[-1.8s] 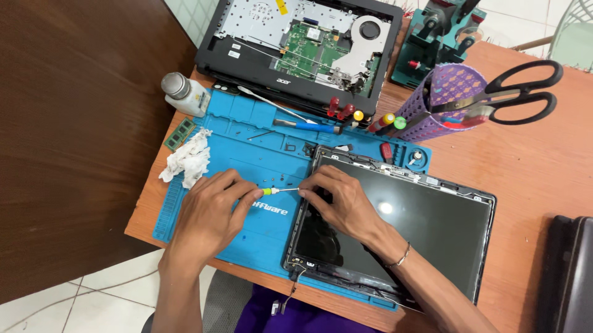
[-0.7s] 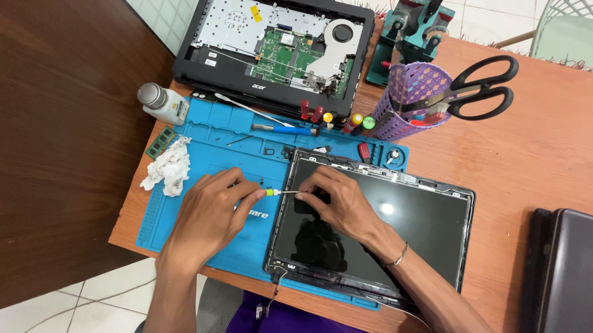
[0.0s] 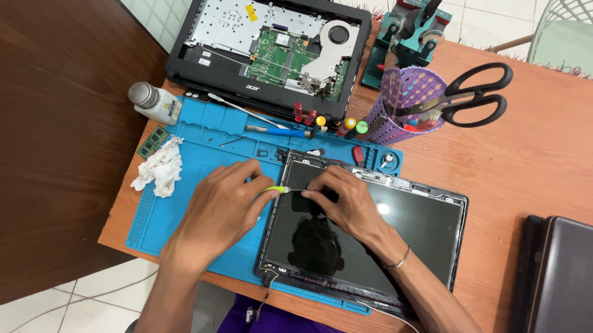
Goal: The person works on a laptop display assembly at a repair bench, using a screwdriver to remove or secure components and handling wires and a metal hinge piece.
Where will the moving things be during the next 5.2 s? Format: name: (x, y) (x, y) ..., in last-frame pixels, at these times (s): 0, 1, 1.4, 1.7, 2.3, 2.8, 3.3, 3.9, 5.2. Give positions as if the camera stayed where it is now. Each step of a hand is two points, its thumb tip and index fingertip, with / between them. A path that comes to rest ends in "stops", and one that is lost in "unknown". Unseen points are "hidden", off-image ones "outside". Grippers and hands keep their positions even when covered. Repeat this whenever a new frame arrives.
green-handled precision screwdriver: (279, 190) (292, 181) (294, 180) (293, 179) (288, 156) (294, 156) (300, 156) hidden hidden
left hand: (276, 194)/(266, 193) (287, 186)/(275, 182) (287, 183)/(275, 177) (291, 187)/(280, 177) (287, 162)/(278, 158) (292, 158)/(283, 155) (297, 154)/(283, 157) (282, 156)/(282, 153) (292, 165)/(295, 154)
right hand: (306, 196)/(314, 191) (315, 187)/(323, 182) (316, 187)/(323, 182) (316, 188)/(324, 180) (313, 196)/(311, 172) stops

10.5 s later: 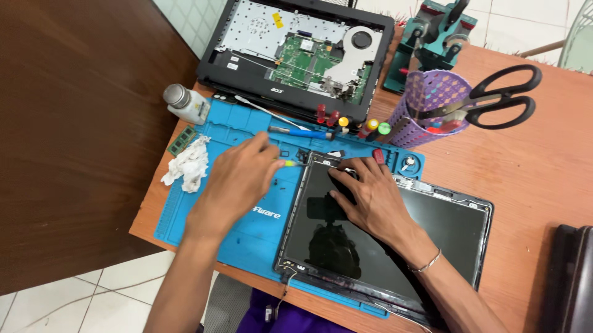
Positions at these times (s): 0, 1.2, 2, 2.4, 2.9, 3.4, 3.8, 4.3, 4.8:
green-handled precision screwdriver: (289, 164) (220, 187) (224, 180) (230, 178) (242, 181) (280, 186) (326, 196) (381, 207) (413, 210)
left hand: (282, 164)/(271, 164) (211, 191)/(209, 194) (215, 185)/(214, 187) (221, 181)/(221, 184) (231, 186)/(229, 188) (268, 188)/(264, 187) (316, 199)/(310, 196) (368, 206)/(363, 202) (404, 213)/(398, 204)
right hand: (334, 194)/(333, 172) (271, 173)/(266, 160) (271, 170)/(265, 157) (276, 173)/(271, 158) (278, 179)/(280, 170) (318, 188)/(319, 179) (361, 204)/(359, 197) (407, 216)/(410, 209) (428, 221)/(432, 214)

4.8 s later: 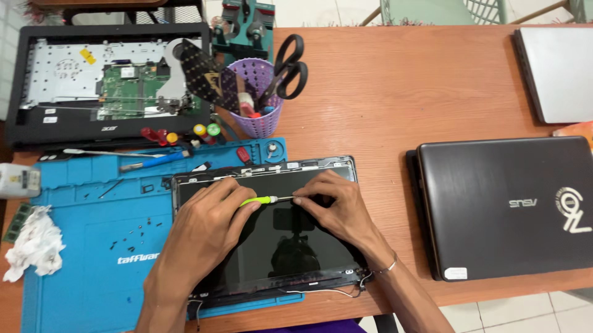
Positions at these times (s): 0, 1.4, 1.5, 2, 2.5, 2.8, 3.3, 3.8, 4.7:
green-handled precision screwdriver: (264, 200) (340, 154) (343, 152) hidden hidden hidden hidden hidden hidden
left hand: (255, 206)/(249, 200) (336, 155)/(325, 154) (341, 152)/(330, 151) (347, 151)/(338, 150) (346, 154)/(355, 146) stops
right hand: (297, 201)/(297, 193) (354, 163)/(360, 146) (355, 165)/(360, 147) (355, 169)/(360, 147) (355, 169)/(359, 149) stops

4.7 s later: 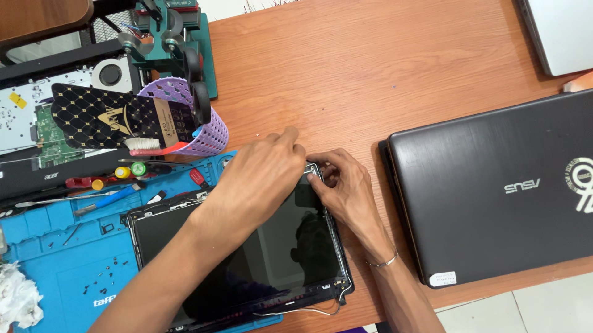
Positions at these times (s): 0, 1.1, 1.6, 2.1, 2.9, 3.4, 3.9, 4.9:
right hand: (309, 177)/(310, 157) (311, 177)/(313, 160) (304, 179)/(305, 166) (303, 178)/(307, 169) (301, 181)/(306, 172) (300, 181)/(306, 172) (299, 184)/(306, 164) (299, 181)/(307, 156)

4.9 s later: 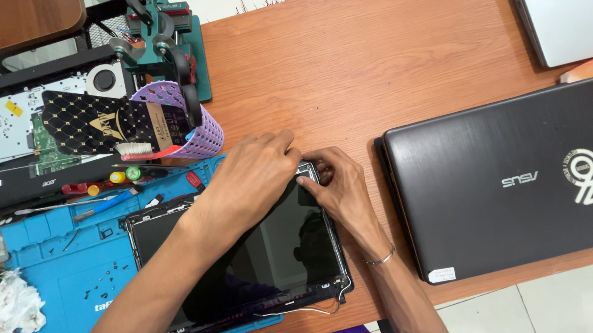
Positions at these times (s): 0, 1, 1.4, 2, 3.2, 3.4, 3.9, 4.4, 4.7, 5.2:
right hand: (297, 181)/(305, 156) (300, 181)/(304, 167) (300, 179)/(305, 167) (303, 180)/(306, 165) (302, 180)/(306, 163) (304, 179)/(309, 161) stops

